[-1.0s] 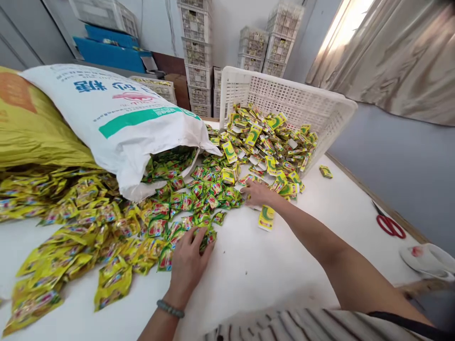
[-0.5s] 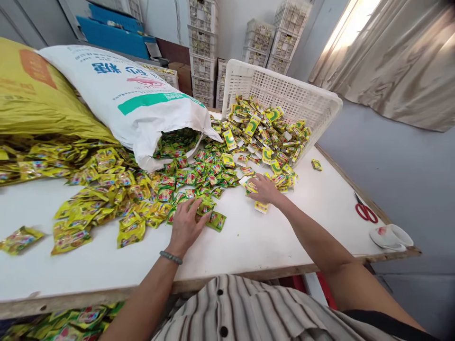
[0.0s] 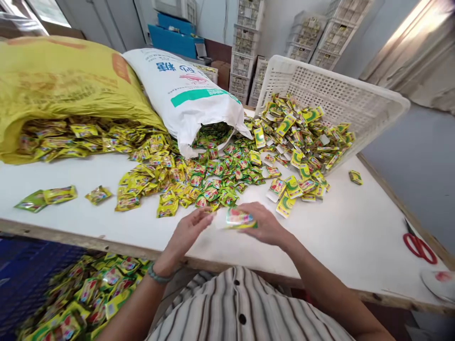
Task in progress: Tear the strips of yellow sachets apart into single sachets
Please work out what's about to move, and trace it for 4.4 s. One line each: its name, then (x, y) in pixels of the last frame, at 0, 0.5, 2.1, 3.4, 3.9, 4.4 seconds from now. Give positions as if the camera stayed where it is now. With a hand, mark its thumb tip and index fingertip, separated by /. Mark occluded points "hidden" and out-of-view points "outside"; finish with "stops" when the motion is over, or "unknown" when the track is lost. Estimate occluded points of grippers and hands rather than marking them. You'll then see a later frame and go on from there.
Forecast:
small yellow-green carton: (240, 219) (217, 239) (217, 239) (227, 220) (231, 226) (235, 237)
green and yellow sachet pair: hidden (207, 205) (238, 216) (253, 223) (264, 225) (257, 221)
left hand: (213, 218)/(213, 213) (196, 222)/(193, 224) (234, 212)/(229, 217) (221, 215)/(215, 208) (225, 227)/(232, 217) (246, 227)/(243, 226)
right hand: (241, 231)/(237, 209) (213, 209)/(205, 202) (242, 214)/(243, 210) (254, 218)/(256, 221) (266, 220)/(267, 224) (255, 218)/(256, 219)

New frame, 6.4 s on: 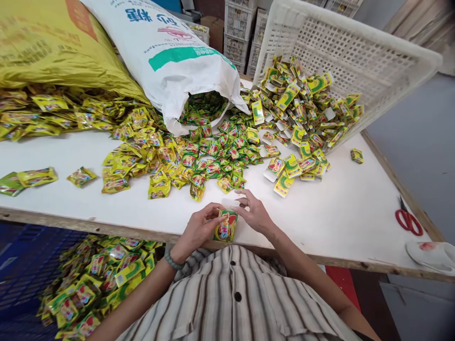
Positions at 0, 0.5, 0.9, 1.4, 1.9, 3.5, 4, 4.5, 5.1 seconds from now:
small yellow-green carton: (284, 184) (284, 184) (284, 184) (284, 184) (284, 184) (284, 184) (284, 184) (284, 184) (270, 191)
yellow sachet: hidden hidden hidden hidden hidden (207, 193) (231, 211) (245, 208) hidden
green sachet: hidden hidden hidden hidden hidden (229, 194) (239, 201) (253, 202) (270, 186)
left hand: (228, 216)/(225, 211) (227, 218)/(218, 206) (227, 217)/(222, 204) (228, 218)/(229, 211) (151, 206)/(147, 211) (207, 194)/(205, 196) (232, 202)/(231, 204) (252, 202)/(244, 196) (265, 193)/(255, 192)
right hand: (232, 209)/(230, 205) (226, 209)/(226, 211) (232, 207)/(226, 210) (230, 213)/(224, 210) (233, 188)/(228, 186) (223, 193)/(226, 193) (234, 204)/(237, 202) (251, 201)/(248, 199) unknown

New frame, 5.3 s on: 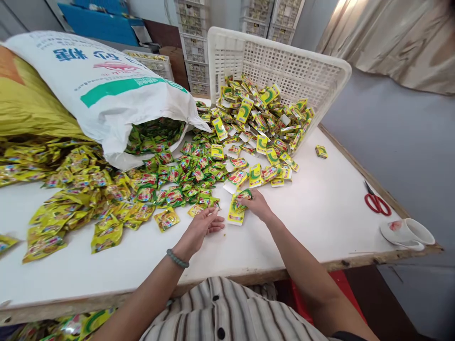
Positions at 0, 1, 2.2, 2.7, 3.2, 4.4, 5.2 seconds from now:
small yellow-green carton: (237, 211) (206, 238) (203, 250) (205, 261) (202, 261) (207, 261) (207, 263)
green sachet: (243, 197) (229, 210) (211, 225) hidden hidden hidden hidden
left hand: (223, 208)/(219, 211) (207, 228)/(207, 221) (212, 235)/(210, 226) (204, 248)/(205, 243) (201, 246)/(191, 234) (205, 250)/(198, 236) (204, 249)/(203, 239)
right hand: (234, 200)/(237, 198) (222, 208)/(223, 207) (208, 224)/(215, 229) (202, 234)/(202, 239) (210, 241)/(210, 238) (205, 242)/(204, 243) (214, 249)/(212, 239)

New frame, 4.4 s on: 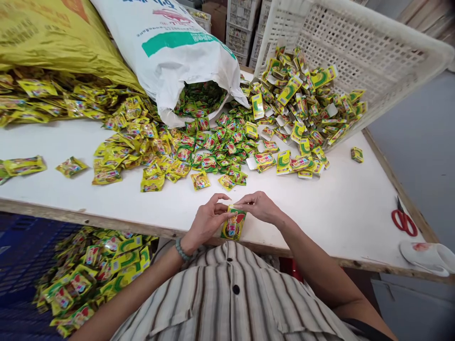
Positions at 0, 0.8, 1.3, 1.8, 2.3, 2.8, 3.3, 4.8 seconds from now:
small yellow-green carton: (262, 160) (262, 160) (262, 160) (258, 159) (198, 182) (204, 202) (209, 210) (210, 214)
yellow sachet: (227, 182) (227, 182) (227, 182) (227, 182) (224, 181) (238, 195) stops
green sachet: hidden (239, 177) (239, 177) (239, 177) (240, 180) (241, 183) (242, 182) (222, 196)
left hand: (236, 214)/(229, 201) (234, 213)/(232, 205) (233, 207)/(233, 207) (154, 207)/(150, 200) (209, 187)/(203, 182) (213, 195)/(210, 197) (218, 199)/(217, 197) (221, 203)/(217, 196)
right hand: (235, 207)/(233, 208) (240, 216)/(239, 207) (239, 204)/(236, 202) (256, 164)/(250, 161) (223, 184)/(220, 174) (243, 180)/(242, 176) (239, 179)/(243, 177) (234, 192)/(232, 189)

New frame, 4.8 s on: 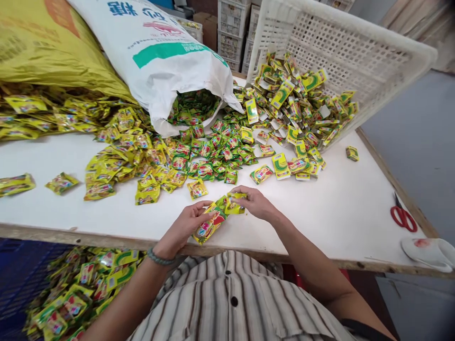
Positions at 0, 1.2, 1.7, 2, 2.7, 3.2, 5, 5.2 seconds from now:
small yellow-green carton: (209, 224) (213, 224) (216, 226) (212, 214) (212, 222) (216, 224) hidden hidden
small yellow-green carton: (262, 174) (262, 174) (262, 174) (262, 174) (262, 174) (262, 174) (256, 180) (239, 197)
yellow sachet: (236, 203) (226, 205) hidden hidden hidden hidden hidden hidden
left hand: (221, 212)/(216, 205) (226, 214)/(225, 204) (228, 211)/(224, 200) (218, 200)/(208, 190) (219, 208)/(209, 198) (222, 210)/(215, 200) (171, 223)/(168, 210) (216, 218)/(208, 197)
right hand: (233, 199)/(231, 197) (228, 207)/(227, 189) (223, 209)/(219, 193) (229, 201)/(229, 196) (220, 207)/(219, 206) (224, 208)/(227, 205) (248, 186)/(258, 168) (232, 202)/(238, 182)

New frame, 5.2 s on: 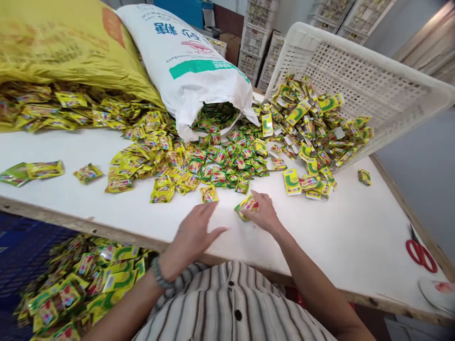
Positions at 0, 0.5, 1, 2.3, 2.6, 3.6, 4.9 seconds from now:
small yellow-green carton: (247, 207) (202, 223) (208, 218) (221, 226) (218, 222) (221, 229) (219, 227)
yellow sachet: (209, 194) (206, 196) (232, 196) (233, 206) (229, 203) hidden hidden
green sachet: (242, 187) (242, 187) (242, 187) (242, 187) (242, 188) (232, 210) hidden
left hand: (225, 226)/(219, 204) (201, 230)/(205, 212) (208, 212)/(209, 206) (230, 218)/(227, 211) (227, 215)/(219, 204) (231, 223)/(229, 208) (224, 214)/(219, 202)
right hand: (240, 211)/(248, 192) (207, 196)/(199, 189) (230, 194)/(231, 194) (234, 198)/(235, 198) (238, 190)/(245, 185) (230, 214)/(235, 219) (227, 212)/(225, 207)

